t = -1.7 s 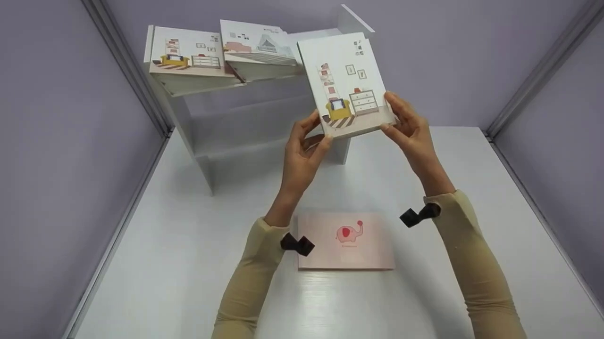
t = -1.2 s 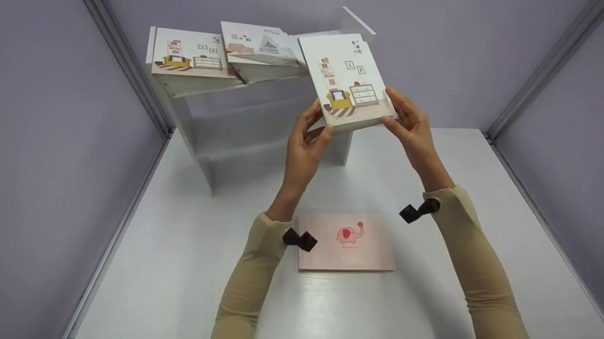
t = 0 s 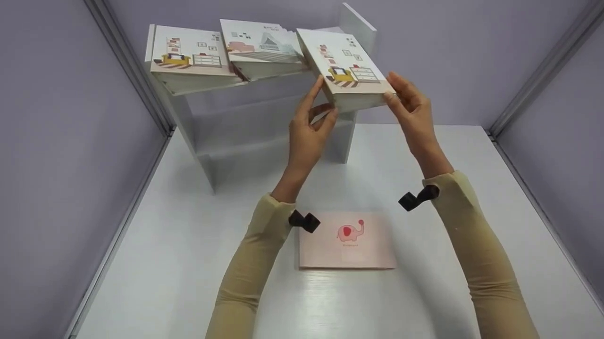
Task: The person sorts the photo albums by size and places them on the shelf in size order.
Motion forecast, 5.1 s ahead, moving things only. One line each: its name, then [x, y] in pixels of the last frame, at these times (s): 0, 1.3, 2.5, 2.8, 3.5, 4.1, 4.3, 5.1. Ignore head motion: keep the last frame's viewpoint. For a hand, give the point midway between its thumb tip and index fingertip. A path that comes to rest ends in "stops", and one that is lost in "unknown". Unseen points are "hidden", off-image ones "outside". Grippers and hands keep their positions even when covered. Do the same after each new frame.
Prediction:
white photo album with yellow sofa illustration: [344, 66] [343, 61] [341, 57] [340, 55] [337, 53] [334, 50] stops
left hand: [330, 95] [330, 89] [330, 83] [330, 81] [326, 76] [324, 72] [324, 70] [320, 65]
right hand: [387, 85] [383, 83] [376, 82] [374, 81] [372, 75] [368, 72] stops

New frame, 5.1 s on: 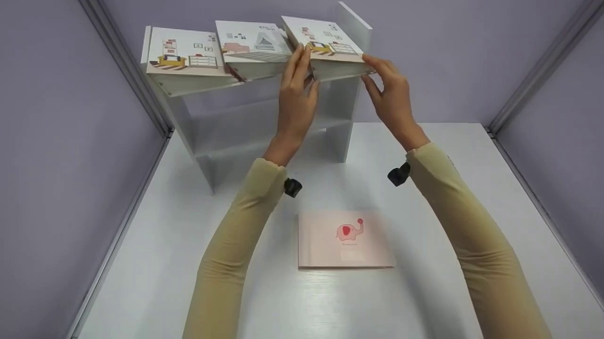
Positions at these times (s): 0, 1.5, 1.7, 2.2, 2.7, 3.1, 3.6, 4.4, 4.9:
white photo album with yellow sofa illustration: [327, 45] [320, 39] stops
left hand: [315, 65] [310, 58] [310, 57] [308, 56] [307, 53] [307, 52] [317, 60] [319, 82] [317, 100]
right hand: [362, 67] [361, 60] [361, 61] [361, 65] [360, 65] [360, 71] [359, 76] [357, 92] [360, 103]

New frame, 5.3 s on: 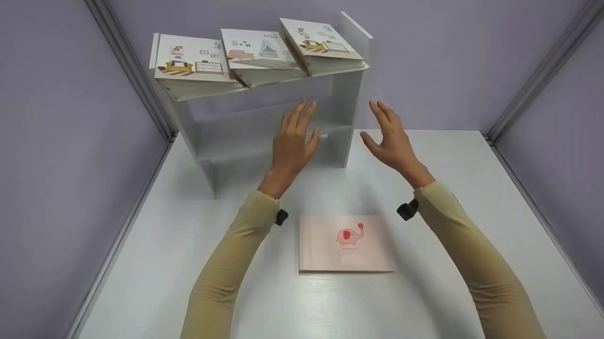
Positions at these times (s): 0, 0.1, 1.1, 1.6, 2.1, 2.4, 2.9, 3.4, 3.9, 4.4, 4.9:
left hand: [317, 115] [317, 118] [314, 132] [312, 138] [310, 149] [310, 155] [310, 169] [307, 175] [306, 190] [306, 201] [306, 213]
right hand: [366, 118] [367, 120] [368, 134] [369, 138] [368, 146] [368, 153] [370, 163] [370, 172] [371, 185] [376, 200] [381, 216]

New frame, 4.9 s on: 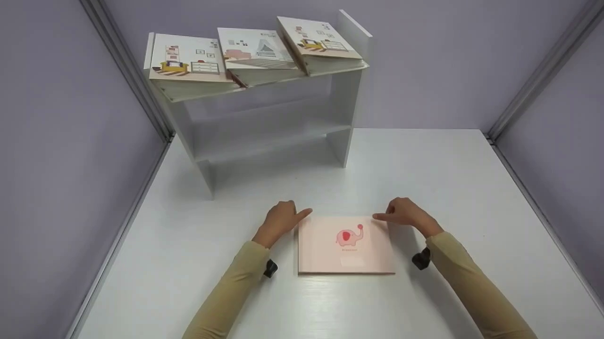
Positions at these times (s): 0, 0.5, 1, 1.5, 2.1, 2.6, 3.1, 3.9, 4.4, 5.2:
pink elephant photo album: [345, 245] [345, 245] [346, 244] [346, 243] [342, 236] [343, 231] [343, 226] [340, 222] [338, 223] [338, 212]
right hand: [381, 216] [379, 220] [379, 224] [377, 226] [374, 220] [374, 213] [375, 208] [371, 214] [368, 222] [365, 216]

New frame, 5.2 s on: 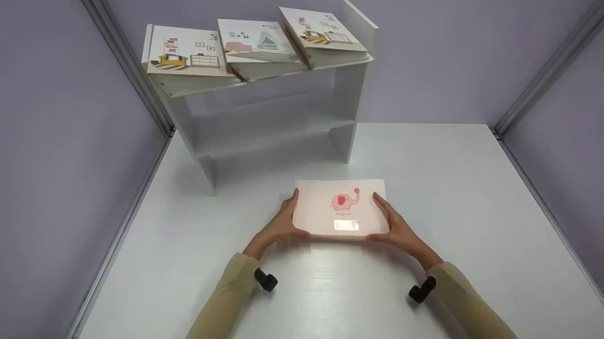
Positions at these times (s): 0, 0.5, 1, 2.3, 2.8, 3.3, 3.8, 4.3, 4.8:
pink elephant photo album: [341, 209] [339, 202] [339, 194] [338, 186] [335, 181] [332, 176] [326, 171] [318, 166] [311, 162]
left hand: [306, 211] [305, 204] [303, 198] [300, 192] [296, 188] [292, 184] [285, 181] [279, 178] [273, 176]
right hand: [369, 213] [367, 209] [366, 203] [370, 194] [369, 189] [367, 184] [361, 178] [354, 172] [348, 168]

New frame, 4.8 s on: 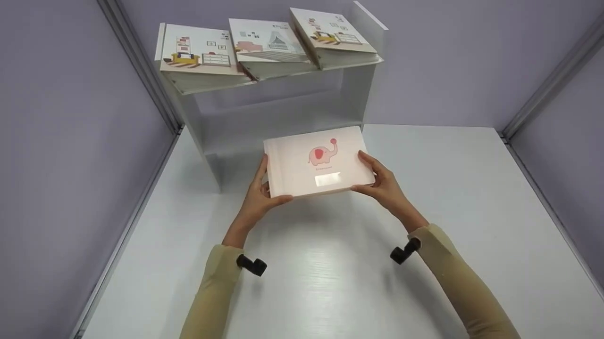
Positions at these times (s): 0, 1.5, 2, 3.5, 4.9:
pink elephant photo album: [318, 162] [302, 154] [298, 153] [286, 148] [276, 143]
left hand: [280, 174] [265, 169] [260, 167] [252, 165] [241, 160]
right hand: [354, 169] [340, 160] [336, 158] [327, 152] [315, 147]

